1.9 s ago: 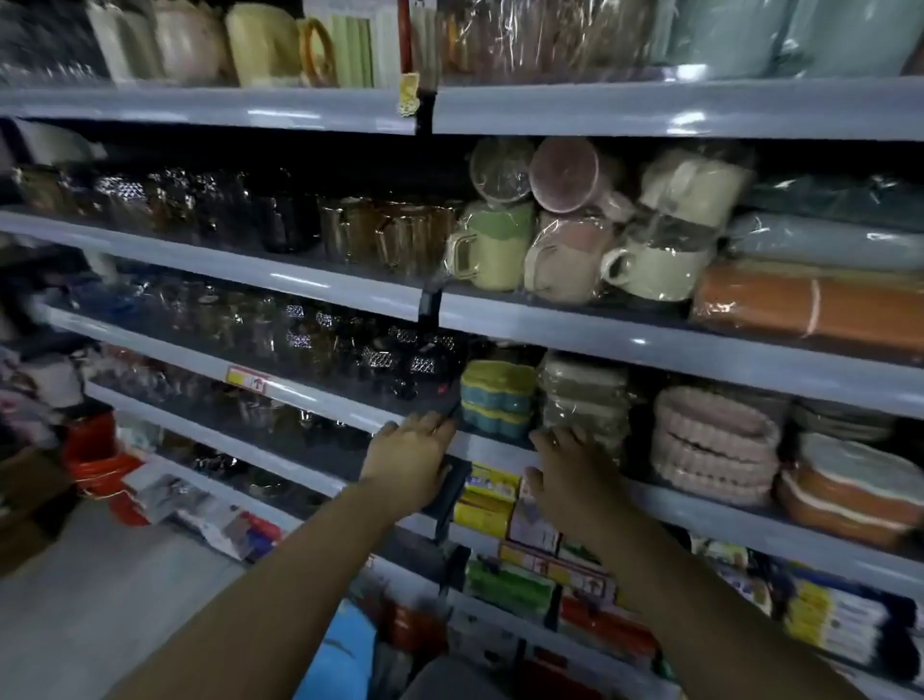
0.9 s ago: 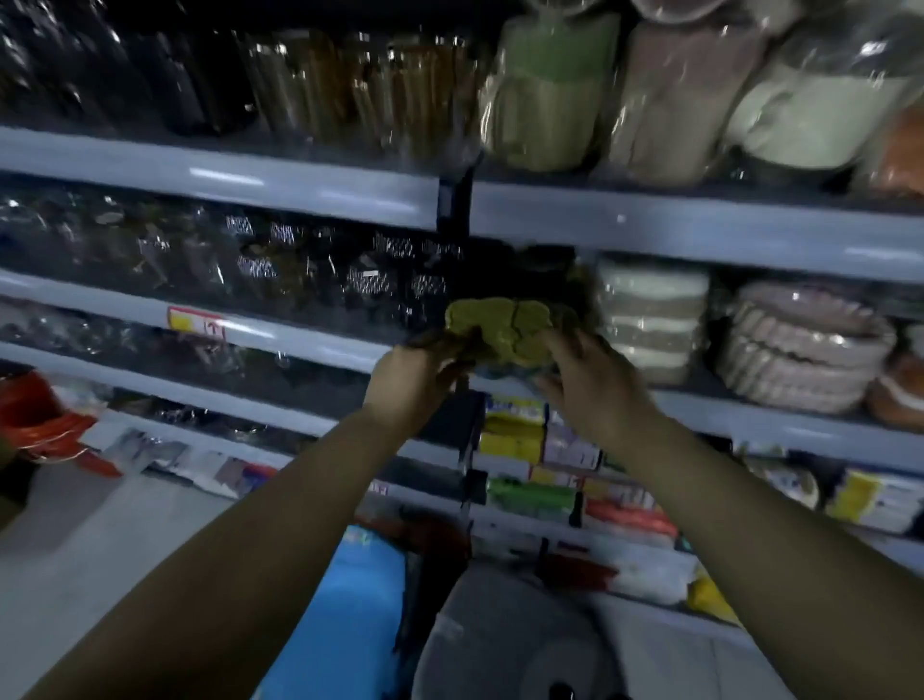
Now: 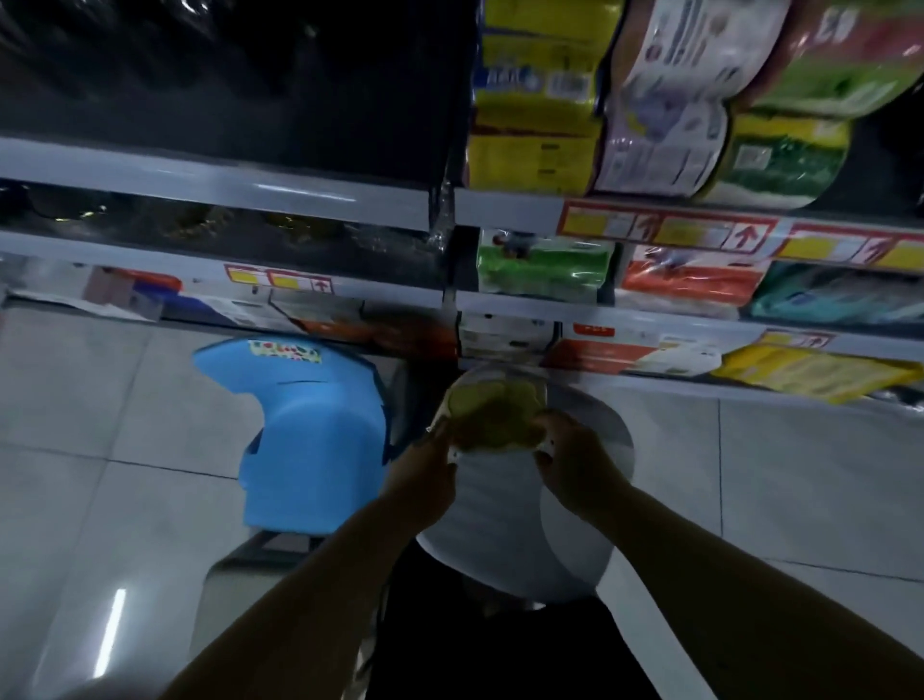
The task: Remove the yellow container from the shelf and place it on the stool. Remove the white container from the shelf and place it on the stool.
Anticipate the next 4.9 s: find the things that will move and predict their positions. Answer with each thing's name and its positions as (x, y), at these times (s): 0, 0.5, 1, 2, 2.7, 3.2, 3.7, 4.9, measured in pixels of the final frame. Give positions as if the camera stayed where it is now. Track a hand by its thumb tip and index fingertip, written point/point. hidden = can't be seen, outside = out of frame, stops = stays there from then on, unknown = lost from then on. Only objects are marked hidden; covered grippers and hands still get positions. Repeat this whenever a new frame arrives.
yellow-lidded soap container: outside outside outside outside (453, 484) (460, 494) (454, 482) (454, 482)
left hand: (454, 458)/(456, 406) (476, 394)/(475, 359) outside outside (464, 562)/(413, 542) (477, 542)/(415, 525) (551, 545)/(470, 463) unknown
right hand: (538, 453)/(532, 420) (562, 427)/(557, 396) outside outside (487, 500)/(472, 462) (491, 512)/(478, 499) (634, 449)/(583, 337) unknown

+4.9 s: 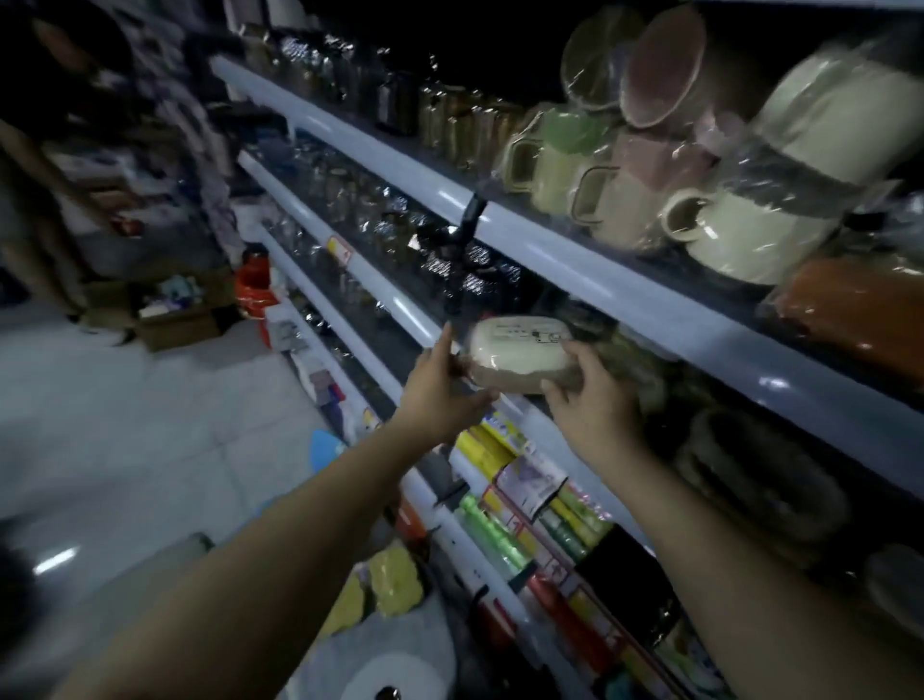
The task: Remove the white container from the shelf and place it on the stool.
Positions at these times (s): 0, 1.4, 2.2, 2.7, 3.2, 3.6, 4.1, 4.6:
white cartoon soap container: (523, 354) (333, 655) stops
white cartoon soap container: hidden hidden (614, 387) (605, 377) (426, 459) (413, 621) (412, 640) (411, 631)
left hand: (499, 394)/(459, 334) (323, 636)/(295, 592) (556, 413)/(572, 340) (579, 393)/(585, 334) (411, 503)/(380, 452) (404, 675)/(375, 627) (392, 681)/(374, 635) (408, 561)/(397, 521)
right hand: (544, 385)/(559, 347) (356, 613)/(355, 583) (645, 470)/(661, 424) (618, 410)/(646, 356) (455, 480)/(447, 434) (443, 632)/(428, 595) (443, 673)/(425, 630) (424, 560)/(420, 521)

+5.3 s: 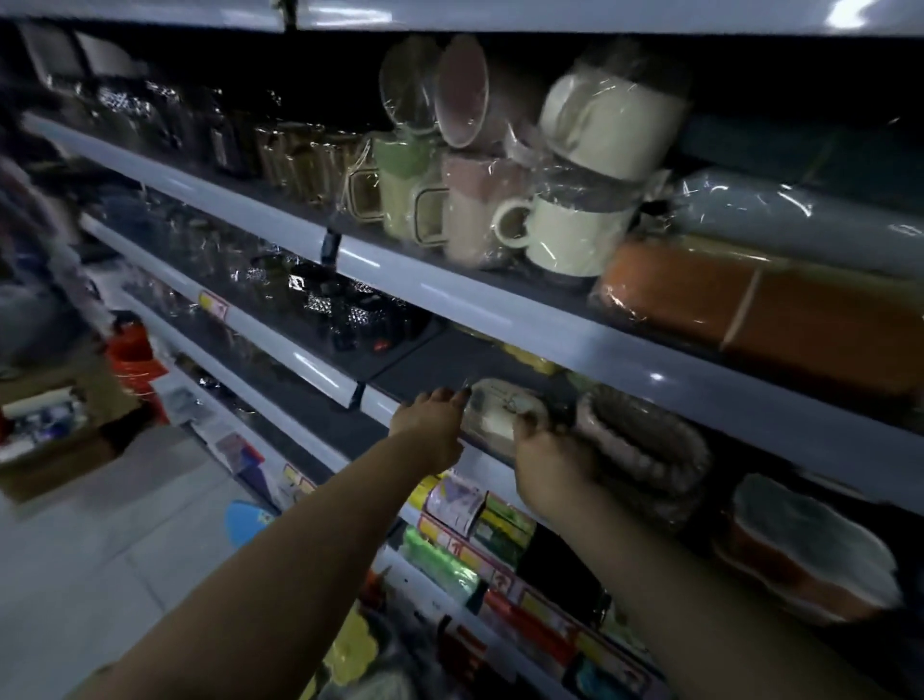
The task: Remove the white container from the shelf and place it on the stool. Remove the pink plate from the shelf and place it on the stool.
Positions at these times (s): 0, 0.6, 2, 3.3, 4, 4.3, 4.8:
white cartoon soap container: (505, 411) (475, 394) outside hidden (342, 691) stops
pink scalloped soap dish: (644, 437) (644, 437) hidden (630, 429) (284, 635) outside outside
left hand: (459, 438)/(467, 378) (447, 415)/(430, 361) outside (611, 468)/(586, 371) outside/(227, 666) outside outside
right hand: (528, 453)/(528, 410) (491, 427)/(514, 376) outside/(312, 686) (645, 487)/(677, 414) (323, 688)/(327, 624) outside outside

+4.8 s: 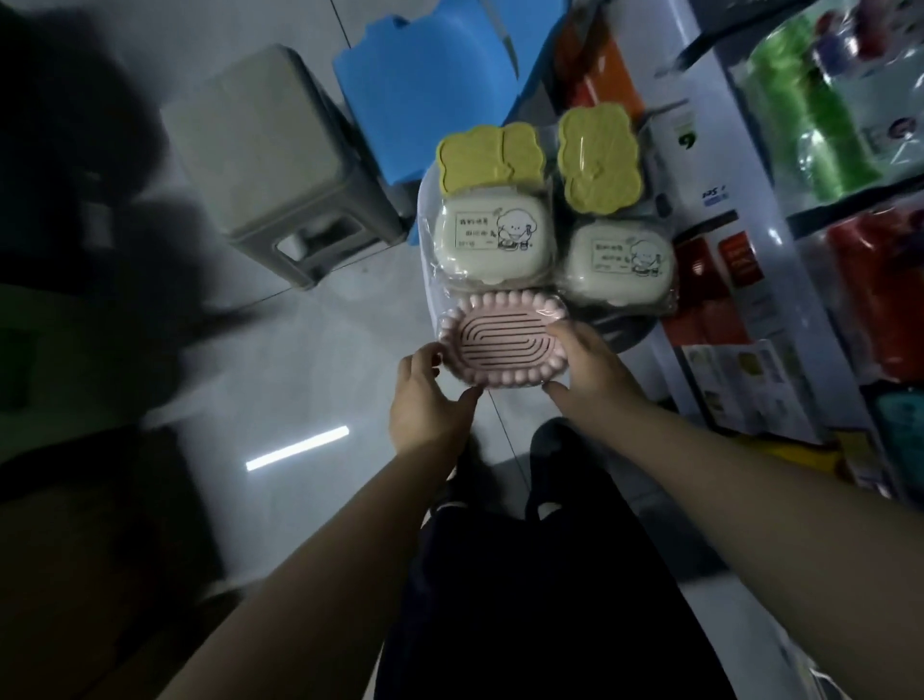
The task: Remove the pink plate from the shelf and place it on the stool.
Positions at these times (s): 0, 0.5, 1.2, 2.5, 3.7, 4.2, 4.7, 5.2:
pink scalloped soap dish: hidden hidden hidden hidden (635, 344) (647, 330) (618, 324) (617, 324)
left hand: (483, 381)/(444, 345) (477, 391)/(445, 337) outside unknown
right hand: (543, 376)/(540, 319) (540, 384)/(534, 321) outside unknown

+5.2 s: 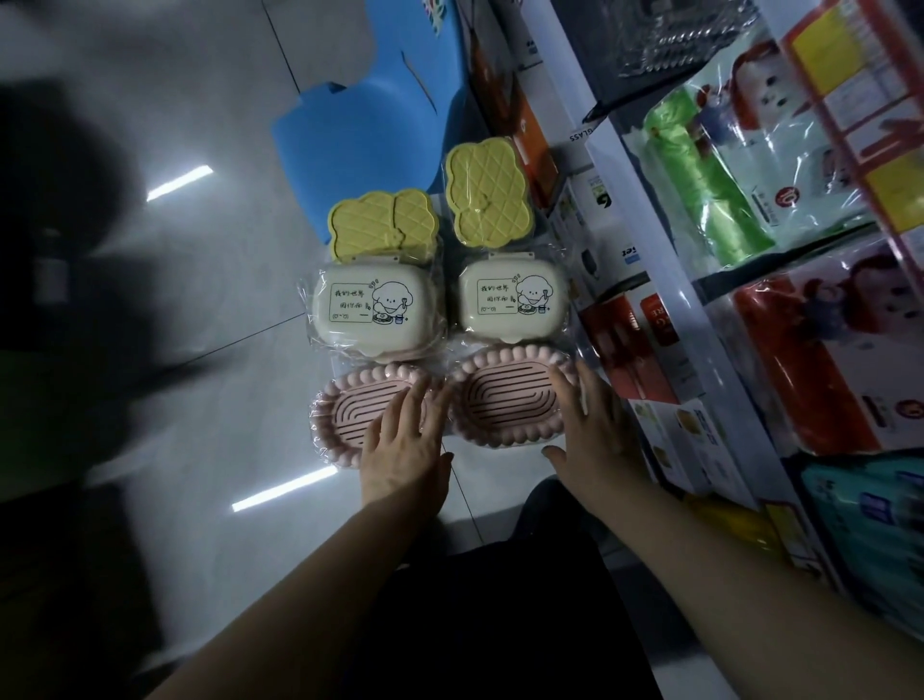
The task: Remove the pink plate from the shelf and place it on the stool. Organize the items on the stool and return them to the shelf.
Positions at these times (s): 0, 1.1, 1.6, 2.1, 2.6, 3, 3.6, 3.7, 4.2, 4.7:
pink scalloped soap dish: hidden hidden hidden hidden hidden hidden (336, 433) (338, 422) (317, 422) (317, 422)

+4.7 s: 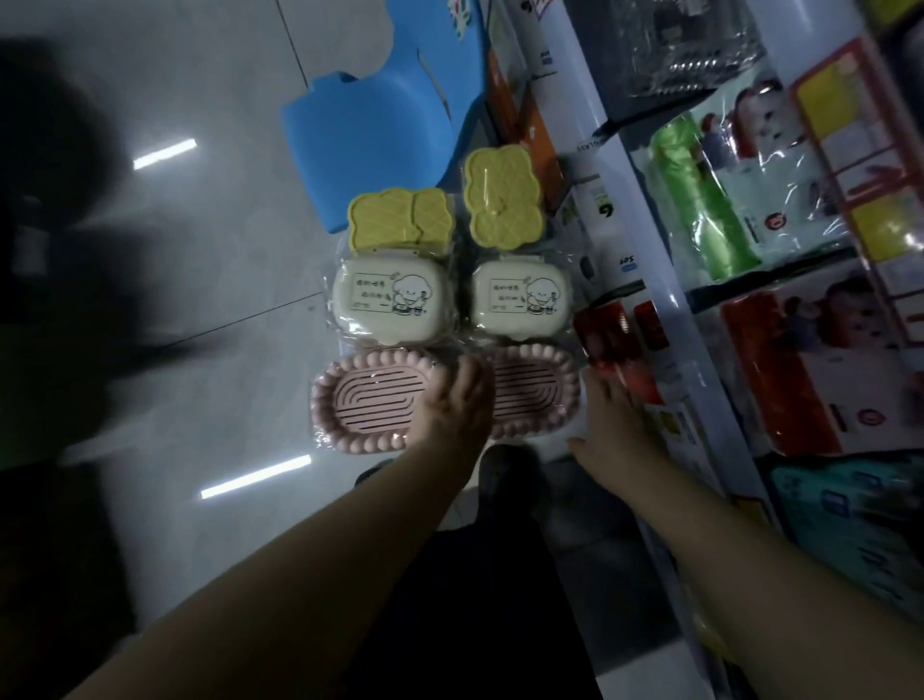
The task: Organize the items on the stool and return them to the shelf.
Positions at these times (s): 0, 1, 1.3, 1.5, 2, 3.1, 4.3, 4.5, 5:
white cartoon soap container: (390, 297) (390, 297) (390, 297) (390, 297) (390, 297) (460, 267) (546, 285) stops
pink scalloped soap dish: (523, 390) (490, 391) (375, 419) (384, 405) stops
left hand: (487, 418)/(504, 349) (443, 417)/(442, 306) (332, 463)/(321, 351) (340, 439)/(331, 337) (349, 472)/(306, 347) (404, 274)/(395, 251) (342, 301)/(334, 293) (351, 297)/(341, 303) (349, 290)/(343, 284)
right hand: (567, 438)/(582, 368) (530, 429)/(550, 355) (415, 452)/(423, 381) (423, 437)/(425, 359) (429, 468)/(447, 353) (508, 264)/(522, 236) (467, 331)/(446, 291) (449, 309)/(430, 268) (452, 315)/(428, 268)

